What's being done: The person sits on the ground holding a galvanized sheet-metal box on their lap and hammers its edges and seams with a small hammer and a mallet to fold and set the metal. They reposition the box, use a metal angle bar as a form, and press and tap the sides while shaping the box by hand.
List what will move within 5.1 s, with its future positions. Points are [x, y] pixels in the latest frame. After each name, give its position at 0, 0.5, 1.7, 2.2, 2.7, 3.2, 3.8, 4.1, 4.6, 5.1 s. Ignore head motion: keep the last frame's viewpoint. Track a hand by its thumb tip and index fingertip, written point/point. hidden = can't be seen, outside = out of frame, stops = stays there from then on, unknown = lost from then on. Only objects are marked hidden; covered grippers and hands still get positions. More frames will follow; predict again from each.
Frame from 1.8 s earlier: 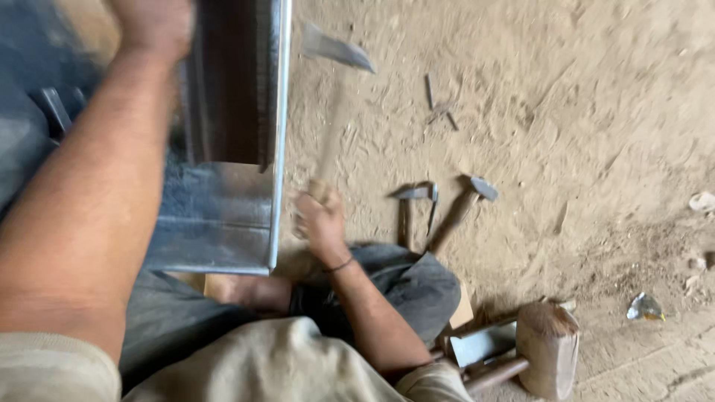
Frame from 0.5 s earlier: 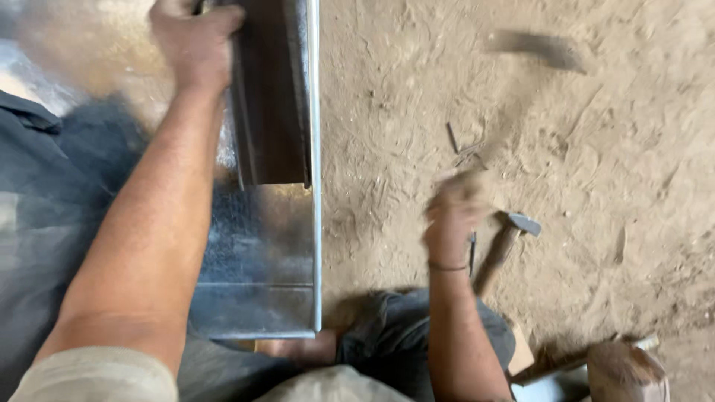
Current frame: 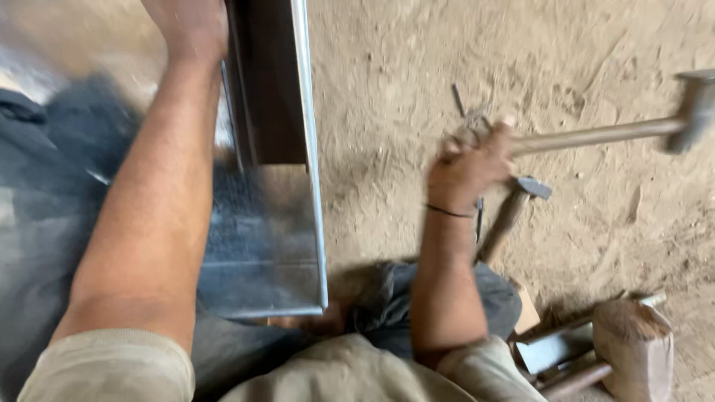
small wooden-handled hammer: [598, 135] [372, 104] [532, 54] [457, 82] [365, 82] [485, 111] [356, 125] [528, 182] [341, 173] [446, 168]
short dark steel channel bar: [264, 55] [269, 62] [250, 38] [254, 63] [231, 41] [242, 79] [243, 85] [244, 104] [241, 111] [245, 132]
right hand: [479, 131]/[464, 139] [366, 132]/[363, 154] [450, 71]/[431, 97] [413, 103]/[401, 115] [366, 138]/[361, 142] [444, 149]/[428, 157] [349, 188]/[347, 180] [360, 234]/[373, 215] [342, 218]/[345, 219] [401, 220]/[402, 219]

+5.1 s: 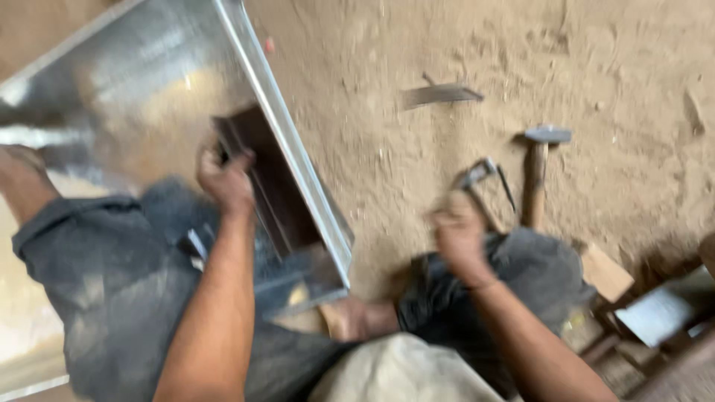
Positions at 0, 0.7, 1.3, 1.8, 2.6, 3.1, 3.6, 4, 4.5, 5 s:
small wooden-handled hammer: [450, 151] [368, 187] [542, 133] [346, 129] [330, 108] [388, 69] [460, 70] [387, 185] [386, 209] [387, 222]
short dark steel channel bar: [270, 179] [262, 179] [264, 161] [258, 147] [247, 129] [240, 122] [243, 120] [256, 139] [271, 161] [274, 175]
galvanized sheet-metal box: [140, 179] [140, 179] [140, 179] [140, 179] [140, 179] [140, 179] [140, 179] [140, 179] [140, 179] [228, 172]
left hand: [247, 150]/[220, 127] [241, 137]/[211, 126] [240, 121]/[220, 99] [226, 106]/[202, 82] [214, 87]/[195, 67] [212, 72]/[185, 48] [213, 73]/[194, 53] [228, 87]/[203, 64] [280, 147]/[252, 129] [332, 222]/[311, 211]
right hand: [426, 212]/[428, 212] [382, 231]/[383, 229] [446, 179]/[440, 177] [358, 180]/[363, 188] [347, 159]/[351, 147] [372, 123]/[380, 126] [394, 105]/[398, 119] [378, 233]/[385, 244] [373, 243]/[387, 221] [365, 258]/[368, 242]

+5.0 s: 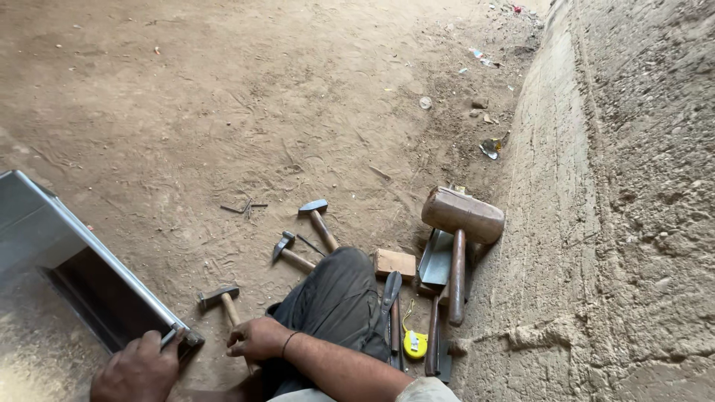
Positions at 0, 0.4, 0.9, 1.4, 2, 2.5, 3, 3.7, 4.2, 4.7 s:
small wooden-handled hammer: [231, 315] [236, 328] [241, 328] [240, 337] [240, 342] [238, 339] [241, 340] [264, 293] [314, 236] [308, 281]
short dark steel channel bar: [103, 301] [103, 301] [103, 301] [103, 301] [103, 301] [103, 301] [106, 313] [110, 328] [110, 327] [116, 337]
galvanized sheet-metal box: [45, 307] [35, 317] outside outside [12, 290] [8, 286] [27, 276] stops
left hand: [180, 343]/[156, 349] [168, 325]/[152, 343] [183, 333]/[159, 338] [182, 344]/[160, 350] [169, 350]/[152, 354] [175, 349]/[157, 357] [101, 329]/[72, 346] [131, 349]/[117, 353] [128, 349]/[112, 349] [129, 353]/[113, 357]
right hand: [221, 356]/[224, 347] [222, 366]/[230, 356] [239, 369]/[242, 360] [226, 384]/[230, 374] [222, 399]/[216, 389] [217, 386]/[219, 381] [242, 367]/[243, 331] [273, 324]/[277, 322] [288, 302]/[294, 308] [295, 315]/[290, 318]

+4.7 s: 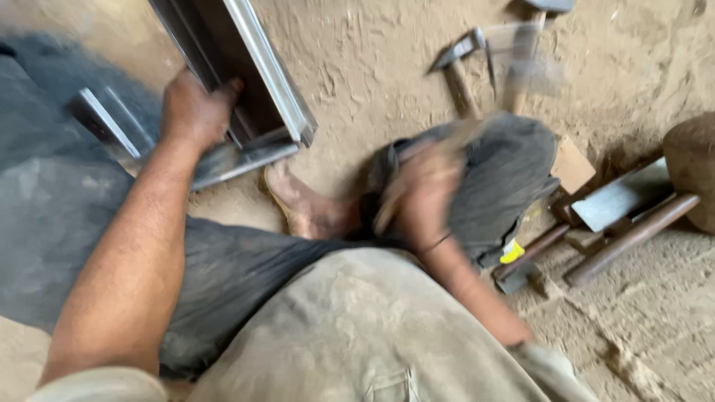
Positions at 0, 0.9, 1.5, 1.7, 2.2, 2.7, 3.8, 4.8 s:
small wooden-handled hammer: [469, 134] [393, 128] [448, 121] [413, 99] [559, 76] [342, 95] [423, 43] outside
short dark steel channel bar: [221, 61] [198, 39] [219, 58] [208, 44] [225, 63] [205, 27] [211, 34] [186, 1]
left hand: [234, 86]/[216, 74] [233, 89]/[212, 66] [235, 80]/[211, 75] [229, 81]/[206, 78] [226, 68]/[208, 63] [211, 49]/[192, 51] [201, 43]/[176, 62] [205, 35]/[171, 27]
right hand: [427, 165]/[419, 162] [384, 177]/[389, 182] [383, 168]/[385, 160] [399, 154]/[409, 160] [383, 168]/[394, 147] [373, 128]/[377, 130] [380, 113]/[375, 108] [431, 48]/[432, 44]

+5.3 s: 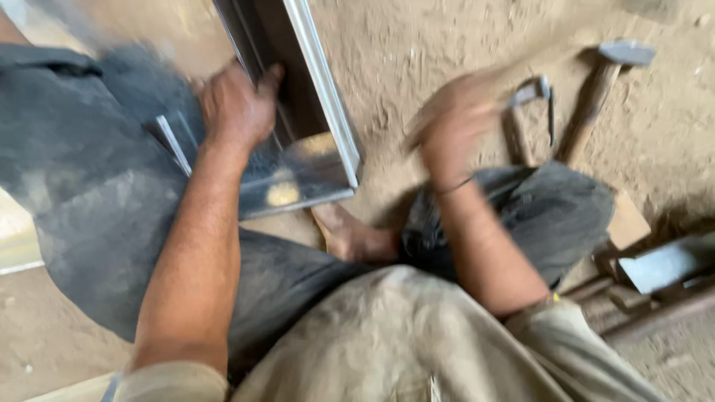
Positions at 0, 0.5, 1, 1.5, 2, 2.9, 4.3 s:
small wooden-handled hammer: [525, 61] [389, 40] [492, 25] [530, 96] [391, 120] [520, 107] [409, 64]
short dark steel channel bar: [268, 61] [250, 42] [254, 35] [270, 73] [256, 63] [264, 80] [228, 70]
galvanized sheet-metal box: [145, 73] [145, 73] [145, 73] [145, 73] [145, 73] [145, 73] outside
left hand: [274, 74]/[251, 81] [273, 71]/[251, 72] [275, 72]/[249, 71] [281, 90]/[252, 94] [285, 102]/[261, 100] [288, 108]/[253, 111] [267, 94]/[250, 96]
right hand: [430, 96]/[434, 97] [414, 82]/[415, 86] [459, 71]/[457, 71] [431, 141]/[431, 151] [420, 148]/[422, 154] [465, 163]/[461, 180] [387, 125]/[395, 128]

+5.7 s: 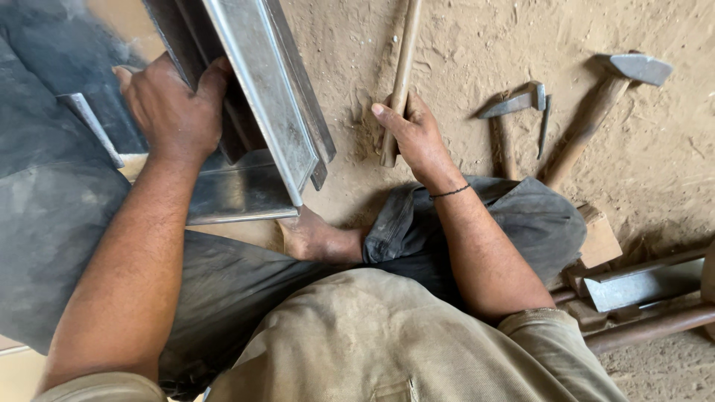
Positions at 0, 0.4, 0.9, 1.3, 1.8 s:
small wooden-handled hammer: [404, 61] [411, 33] [424, 18] [412, 123] [355, 153]
short dark steel channel bar: [207, 61] [211, 31] outside outside [521, 97]
galvanized sheet-metal box: [123, 84] [65, 56] [202, 97] stops
left hand: [226, 61]/[213, 70] [232, 55]/[214, 61] [231, 30]/[212, 35] [108, 37]/[126, 41] [516, 103]/[478, 88]
right hand: [377, 109]/[386, 112] [382, 101]/[390, 106] [398, 92]/[403, 105] [380, 140]/[385, 137] [362, 141]/[366, 121]

